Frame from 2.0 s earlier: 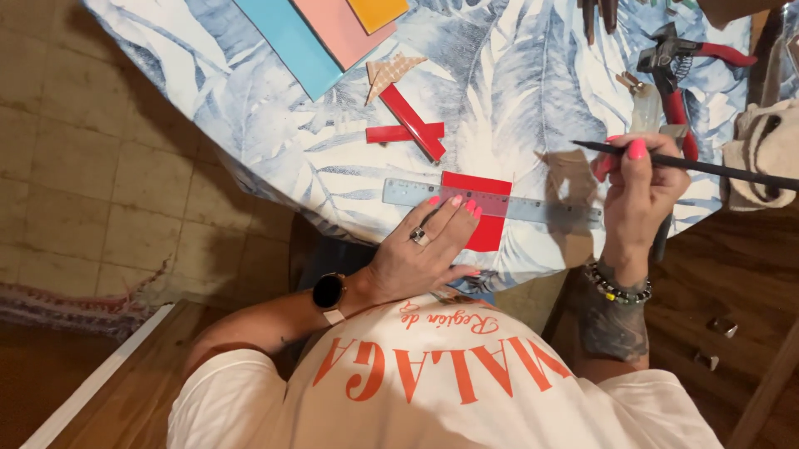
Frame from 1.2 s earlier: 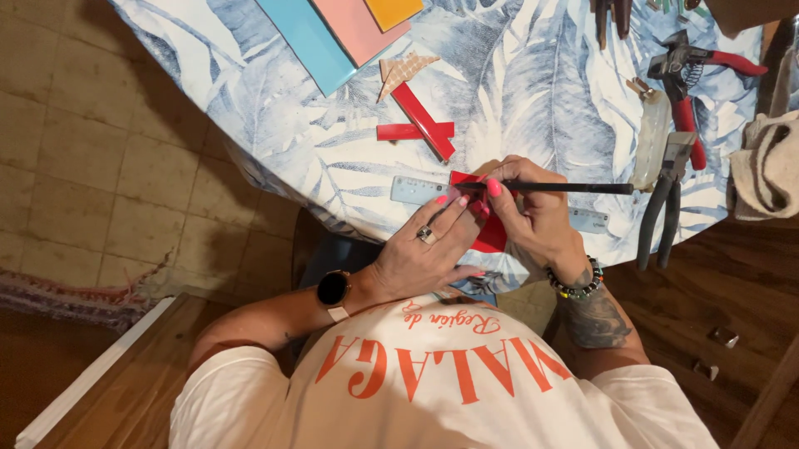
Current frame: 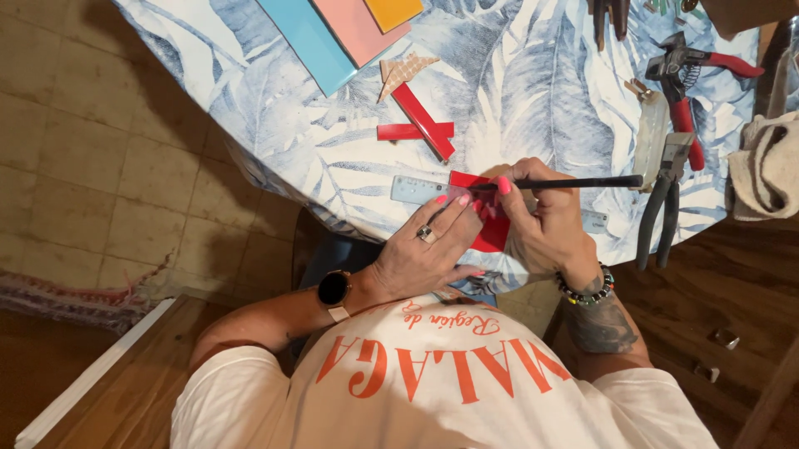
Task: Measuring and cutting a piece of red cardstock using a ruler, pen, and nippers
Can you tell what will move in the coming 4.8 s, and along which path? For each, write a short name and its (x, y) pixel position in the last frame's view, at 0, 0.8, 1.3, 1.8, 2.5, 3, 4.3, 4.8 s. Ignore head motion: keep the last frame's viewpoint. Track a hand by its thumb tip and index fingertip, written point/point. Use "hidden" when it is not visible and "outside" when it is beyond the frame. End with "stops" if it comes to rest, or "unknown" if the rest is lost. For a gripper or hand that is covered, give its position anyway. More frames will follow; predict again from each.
red square sheet: (482, 212) (482, 212) (482, 212) (482, 212) (504, 239) (534, 209) (505, 190) (505, 190)
clear plastic ruler: (499, 206) (499, 206) (499, 206) (537, 201) (618, 146) stops
black pen: (557, 183) (600, 194) (603, 197) (611, 257) (644, 233) (569, 110) stops
clear-handled glass cutter: (650, 133) (650, 133) (650, 133) (650, 133) (650, 133) (653, 124) (600, 221) (556, 237)
left hand: (489, 269)/(479, 221) (494, 270)/(486, 218) (500, 273)/(492, 222) (498, 316)/(508, 301) (460, 259)/(564, 240) (554, 244)/(579, 152) (496, 282)/(499, 202) (499, 284)/(497, 192)
right hand: (497, 179)/(492, 188) (542, 185)/(536, 193) (589, 200)/(573, 199) (585, 258)/(623, 248) (690, 235)/(687, 251) (629, 129)/(661, 125) (608, 255)/(617, 224) (570, 259)/(580, 232)

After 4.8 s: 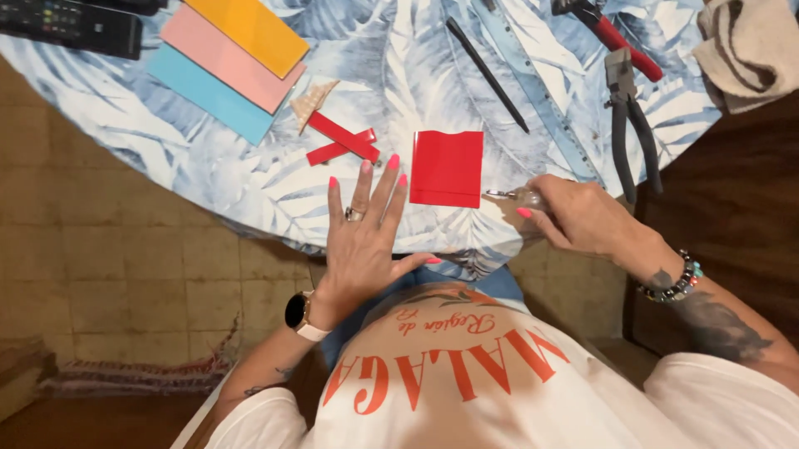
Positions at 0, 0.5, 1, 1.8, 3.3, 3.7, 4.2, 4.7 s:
clear-handled glass cutter: (529, 198) (520, 204) (519, 209) (516, 210) (506, 207) (505, 205) stops
left hand: (444, 259)/(407, 176) (443, 260)/(405, 173) (439, 256)/(404, 173) (434, 260)/(404, 176) (427, 274)/(394, 186) (425, 274)/(394, 187) (419, 272)/(396, 190) (419, 270)/(395, 190)
right hand: (530, 215)/(533, 186) (516, 215)/(520, 191) (514, 218)/(519, 196) (509, 220)/(518, 201) (500, 219)/(512, 205) (499, 220)/(508, 203) (495, 221)/(504, 202) (487, 217)/(499, 203)

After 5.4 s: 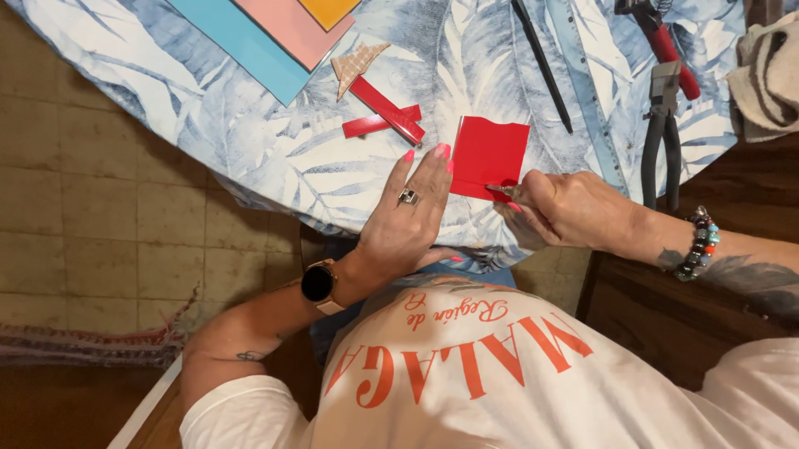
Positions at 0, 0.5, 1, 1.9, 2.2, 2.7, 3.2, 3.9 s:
red square sheet: (488, 158) (488, 158) (488, 158) (488, 158) (488, 158) (488, 158) (488, 158) (508, 163)
clear-handled glass cutter: (523, 193) (516, 191) (508, 189) (498, 186) (492, 184) (655, 149) (542, 195) (653, 172)
left hand: (460, 258)/(450, 169) (456, 258)/(452, 170) (455, 259)/(451, 169) (455, 256)/(451, 168) (453, 258)/(453, 171) (474, 242)/(456, 156) (485, 211)/(505, 103) (516, 211)/(555, 110)
right hand: (522, 209)/(535, 195) (516, 208)/(530, 193) (509, 205)/(526, 191) (497, 205)/(509, 186) (491, 205)/(505, 185) (636, 158)/(632, 137) (560, 208)/(575, 195) (716, 126)/(715, 92)

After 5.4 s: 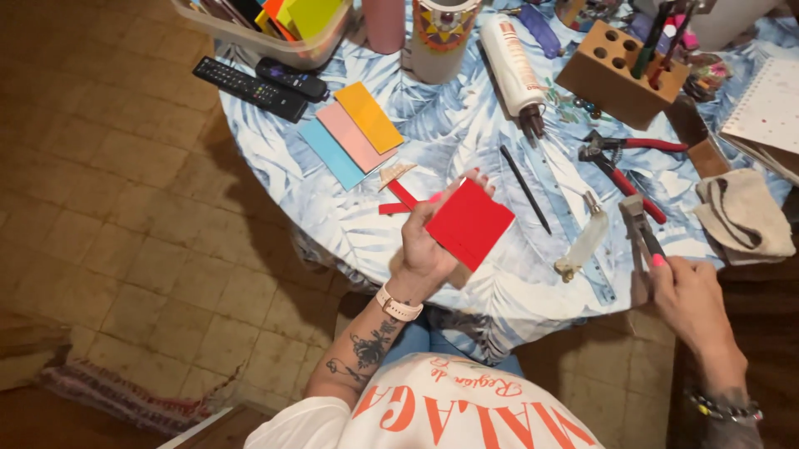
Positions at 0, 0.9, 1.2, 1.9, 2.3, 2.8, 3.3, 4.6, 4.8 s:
red square sheet: (469, 224) (467, 187) (474, 194) (480, 195) (479, 196) (480, 197) (480, 198) (474, 197) (473, 197)
black-handled pliers: (647, 237) (521, 256) (521, 254) (521, 256) (519, 255) (520, 255) (518, 258) (512, 256) (512, 255)
left hand: (439, 199)/(473, 173) (418, 149)/(458, 137) (429, 160)/(469, 137) (438, 160)/(475, 139) (438, 161)/(475, 139) (441, 162)/(477, 140) (434, 165)/(479, 145) (423, 164)/(475, 144) (423, 164)/(473, 142)
right hand: (662, 265)/(660, 288) (548, 277)/(523, 272) (540, 277)/(546, 292) (543, 278)/(545, 291) (540, 275)/(541, 288) (539, 272)/(540, 288) (531, 283)/(529, 267) (534, 285)/(521, 277) (534, 282)/(520, 274)

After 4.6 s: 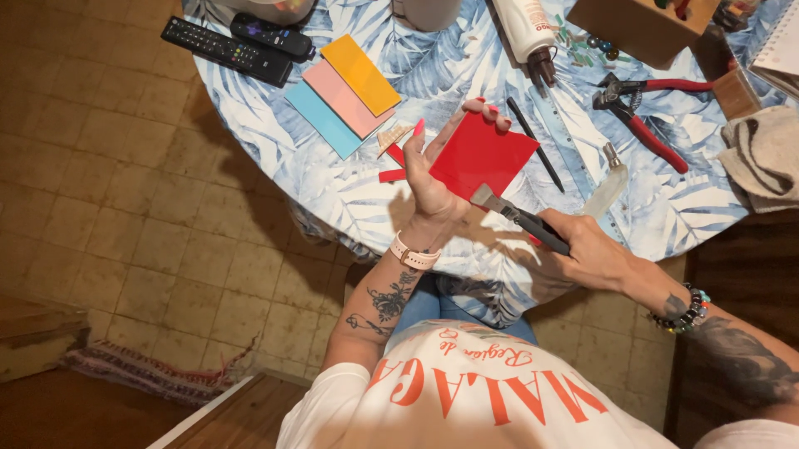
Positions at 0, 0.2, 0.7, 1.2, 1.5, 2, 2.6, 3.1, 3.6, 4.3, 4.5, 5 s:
red square sheet: (482, 160) (480, 159) (480, 151) (506, 154) (460, 144) (431, 157) (417, 169) (423, 172) (432, 179) stops
black-handled pliers: (524, 220) (524, 219) (528, 226) (551, 236) (546, 187) (539, 179) (545, 191) (524, 199) (519, 211) stops
curved red strip: hidden hidden hidden (475, 188) (472, 172) (482, 164) (475, 169) stops
left hand: (425, 127)/(482, 100) (425, 127)/(480, 98) (422, 121)/(476, 94) (483, 119)/(505, 99) (448, 129)/(435, 115) (435, 172)/(430, 154) (420, 176)/(417, 150) (427, 180)/(423, 150) (439, 185)/(432, 161) stops
right hand: (548, 250)/(535, 241) (549, 247)/(534, 238) (537, 257)/(519, 246) (564, 268)/(564, 283) (570, 213)/(567, 221) (568, 212)/(557, 170) (554, 222)/(576, 217) (551, 236)/(525, 221) (530, 240)/(539, 256) (531, 242)/(542, 258) stops

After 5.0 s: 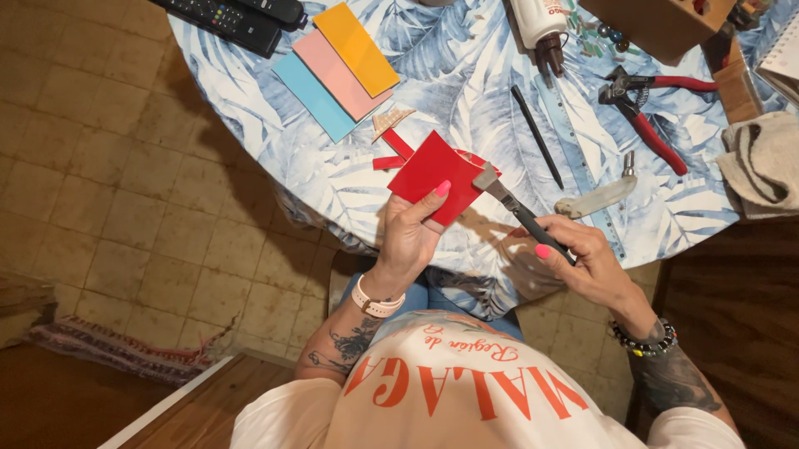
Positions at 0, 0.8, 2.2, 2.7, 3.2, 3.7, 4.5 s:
red square sheet: (436, 178) (434, 177) (434, 175) (418, 170) (436, 177) (487, 179) (519, 128)
black-handled pliers: (522, 215) (520, 214) (514, 215) (523, 200) (584, 179) (666, 203) (666, 203)
red-handled nippers: (644, 106) (644, 106) (644, 106) (644, 106) (644, 106) (644, 106) (712, 56)
left hand: (445, 181)/(437, 154) (443, 181)/(435, 155) (440, 175)/(433, 152) (424, 172)/(417, 150) (446, 185)/(437, 162) (497, 189)/(494, 162) (531, 134)/(534, 119)
right hand: (534, 247)/(548, 266) (528, 242)/(532, 255) (524, 246)/(532, 237) (539, 232)/(539, 239) (584, 210)/(598, 208) (676, 172)/(684, 178) (745, 83)/(743, 96)

